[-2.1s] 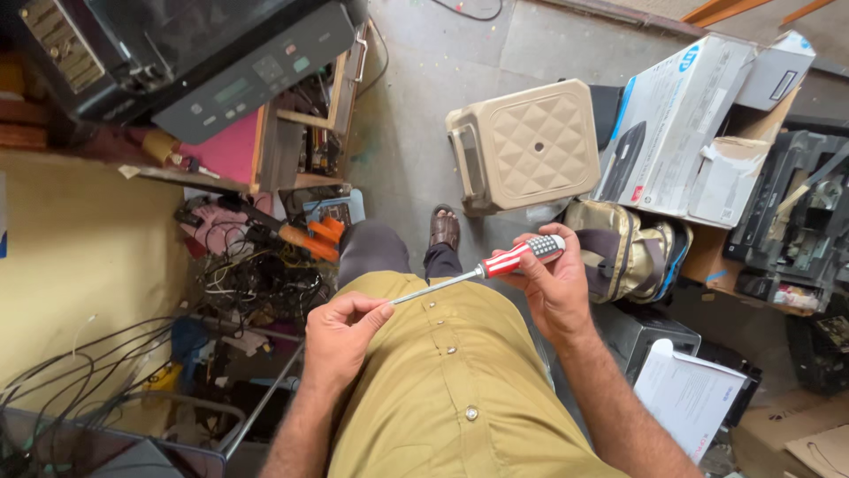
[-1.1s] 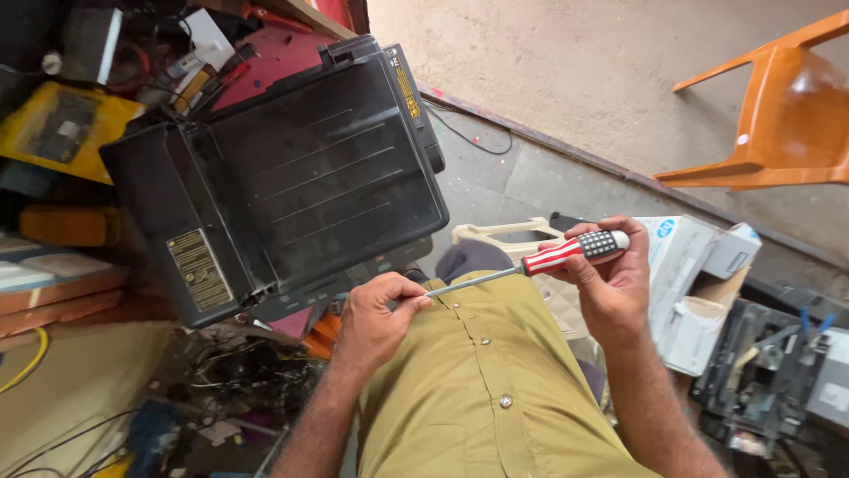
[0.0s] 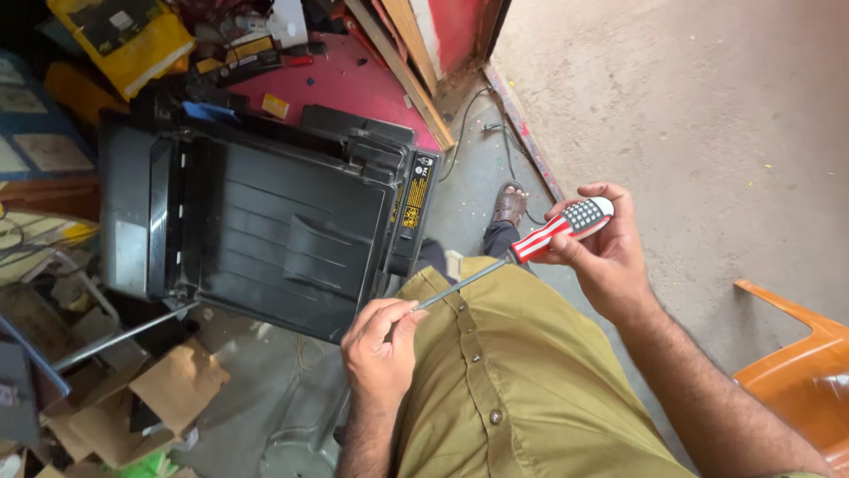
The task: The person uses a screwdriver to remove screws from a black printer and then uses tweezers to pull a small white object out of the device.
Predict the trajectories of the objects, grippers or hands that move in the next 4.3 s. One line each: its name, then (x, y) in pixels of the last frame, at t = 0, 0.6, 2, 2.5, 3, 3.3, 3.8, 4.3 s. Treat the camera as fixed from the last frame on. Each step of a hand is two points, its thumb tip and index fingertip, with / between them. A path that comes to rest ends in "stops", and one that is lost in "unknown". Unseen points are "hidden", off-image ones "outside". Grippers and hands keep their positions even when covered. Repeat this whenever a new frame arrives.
flag-patterned screwdriver: (531, 246) (543, 255) (615, 190) (624, 120) (590, 106) (574, 96) (559, 92) (544, 100)
left hand: (419, 310)/(408, 304) (453, 302)/(441, 291) (413, 244)/(362, 174) (418, 222)/(403, 132) (431, 214)/(410, 135) stops
right hand: (560, 239)/(584, 193) (576, 233)/(579, 209) (657, 181)/(650, 162) (665, 96)/(661, 74) (629, 76)/(633, 52) (614, 64)/(637, 31) (590, 68)/(632, 15) (558, 99)/(613, 38)

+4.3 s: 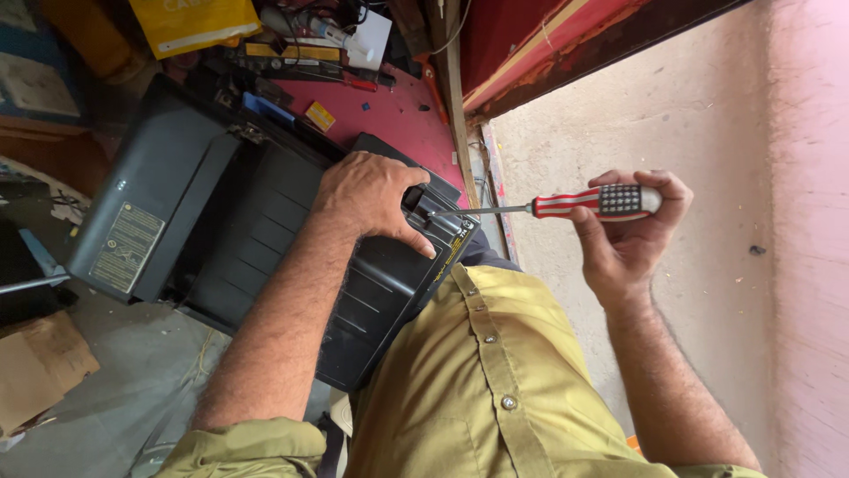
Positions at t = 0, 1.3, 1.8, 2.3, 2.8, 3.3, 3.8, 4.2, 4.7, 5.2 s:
flag-patterned screwdriver: (564, 206) hidden (416, 251) (439, 242) (437, 248) (437, 262) (422, 239) (417, 244) (429, 236) (428, 253)
left hand: (428, 266)/(422, 180) (422, 272)/(418, 197) (417, 261)/(416, 190) (416, 264)/(416, 186) (412, 259)/(397, 188) (425, 258)/(421, 185) (428, 279)/(412, 192) stops
right hand: (576, 210)/(639, 183) (450, 271)/(420, 215) (430, 276)/(433, 263) (416, 282)/(425, 245) (451, 269)/(450, 266) (419, 296)/(428, 270) (428, 266)/(438, 251) (432, 256)/(433, 255) (426, 251)/(449, 224) (426, 267)/(433, 262)

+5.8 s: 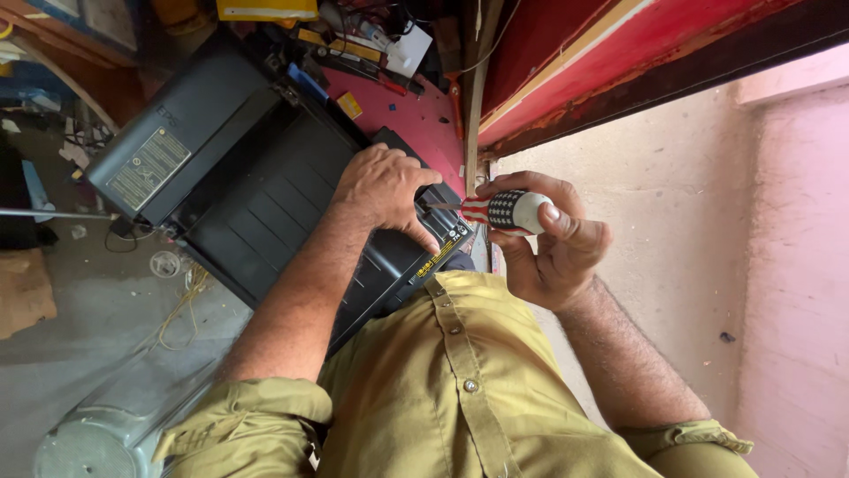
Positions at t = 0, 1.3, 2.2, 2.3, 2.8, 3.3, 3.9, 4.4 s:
flag-patterned screwdriver: (496, 210) (479, 211) (451, 202) (442, 197) (420, 228) (432, 233) (424, 231) (433, 232)
left hand: (431, 262)/(432, 179) (444, 254)/(427, 175) (444, 254)/(428, 183) (445, 258)/(425, 186) (444, 262)/(424, 184) (442, 263)/(422, 192) (446, 265)/(429, 208) (452, 262)/(433, 204)
right hand: (490, 230)/(545, 203) (468, 228)/(506, 207) (432, 225)/(457, 184) (460, 214)/(464, 191) (434, 242)/(444, 235) (422, 260)/(453, 224) (432, 236)/(451, 217) (440, 236)/(469, 212)

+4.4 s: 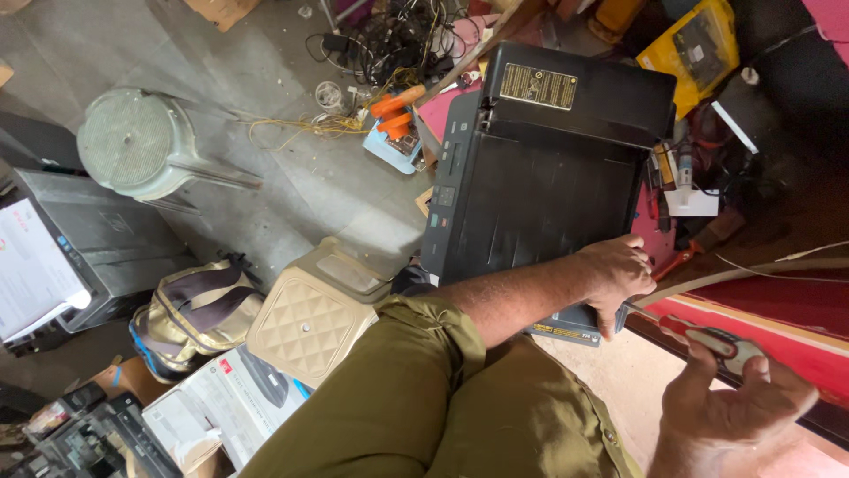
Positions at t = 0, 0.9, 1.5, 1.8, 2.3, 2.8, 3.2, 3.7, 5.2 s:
flag-patterned screwdriver: (696, 337) (696, 344) (702, 343) (703, 352) (834, 463) (803, 469) (780, 440) (765, 424) (774, 397)
left hand: (596, 341)/(628, 295) (598, 339)/(629, 299) (596, 334)/(638, 285) (592, 334)/(635, 282) (593, 339)/(641, 282) (577, 342)/(641, 284) (579, 343)/(631, 283) (585, 332)/(633, 289) (585, 327)/(598, 297)
right hand: (701, 346)/(755, 363) (716, 354)/(764, 358) (684, 356)/(749, 373) (668, 352)/(752, 379) outside outside (804, 464)/outside (783, 444)/outside (792, 423)/outside

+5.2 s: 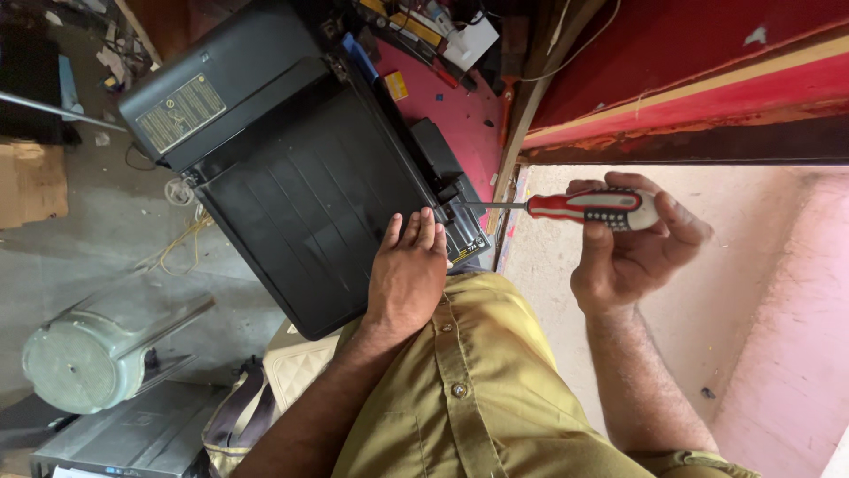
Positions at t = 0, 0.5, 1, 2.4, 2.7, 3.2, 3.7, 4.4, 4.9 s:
flag-patterned screwdriver: (568, 207) (512, 236) (567, 227) (471, 130) stops
black printer: (299, 166) (299, 166) (299, 166) (299, 166) (299, 166) (306, 172) (309, 167) (313, 164) (316, 167)
left hand: (443, 255)/(435, 220) (438, 247)/(431, 221) (441, 244)/(435, 220) (440, 277)/(413, 208) (412, 286)/(361, 232) (288, 293)/(286, 277) (287, 288)/(295, 279) (297, 286)/(290, 272) (301, 290)/(295, 275)
right hand: (595, 217)/(663, 203) (515, 256)/(570, 236) (572, 254)/(641, 237) (495, 213)/(493, 203) (476, 207)/(476, 199) (468, 208)/(471, 206) (464, 208)/(470, 208) (461, 202)/(453, 209) (463, 207)/(452, 210)

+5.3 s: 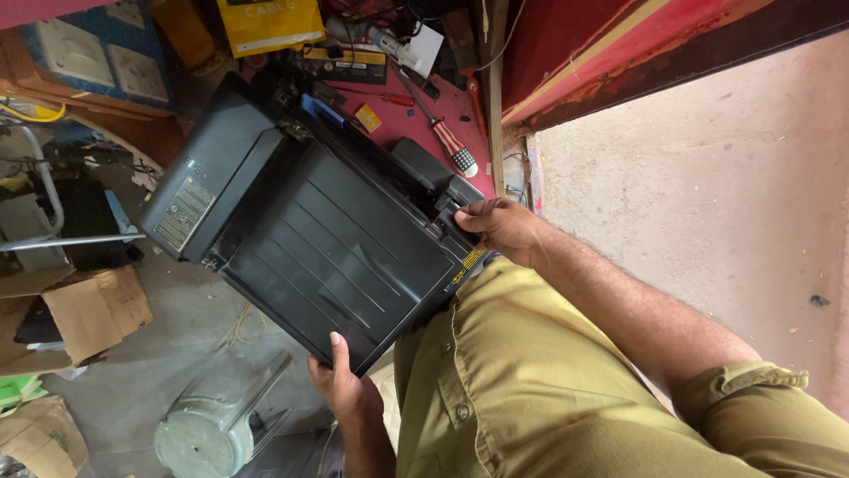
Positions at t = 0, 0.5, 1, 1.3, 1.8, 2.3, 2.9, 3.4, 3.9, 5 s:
black printer: (310, 223) (311, 224) (306, 223) (308, 223) (307, 228) (231, 328) outside stops
beige plastic stool: hidden hidden hidden hidden hidden (331, 471) outside (398, 430) (409, 408) outside
left hand: (332, 337)/(327, 325) (334, 333)/(329, 323) (336, 334)/(329, 322) (335, 334)/(329, 321) (333, 338)/(325, 325) (340, 345)/(328, 335) (418, 453)/(429, 461) (412, 393)/(420, 387) (424, 386)/(433, 382) (429, 453)/(435, 450)
right hand: (457, 215)/(451, 221) (459, 221)/(455, 227) (465, 222)/(454, 219) (462, 224)/(451, 221) (447, 253)/(448, 235) (500, 226)/(493, 210) (399, 331)/(398, 314) (415, 366)/(411, 345) (415, 358)/(410, 334) (501, 404)/(496, 368)

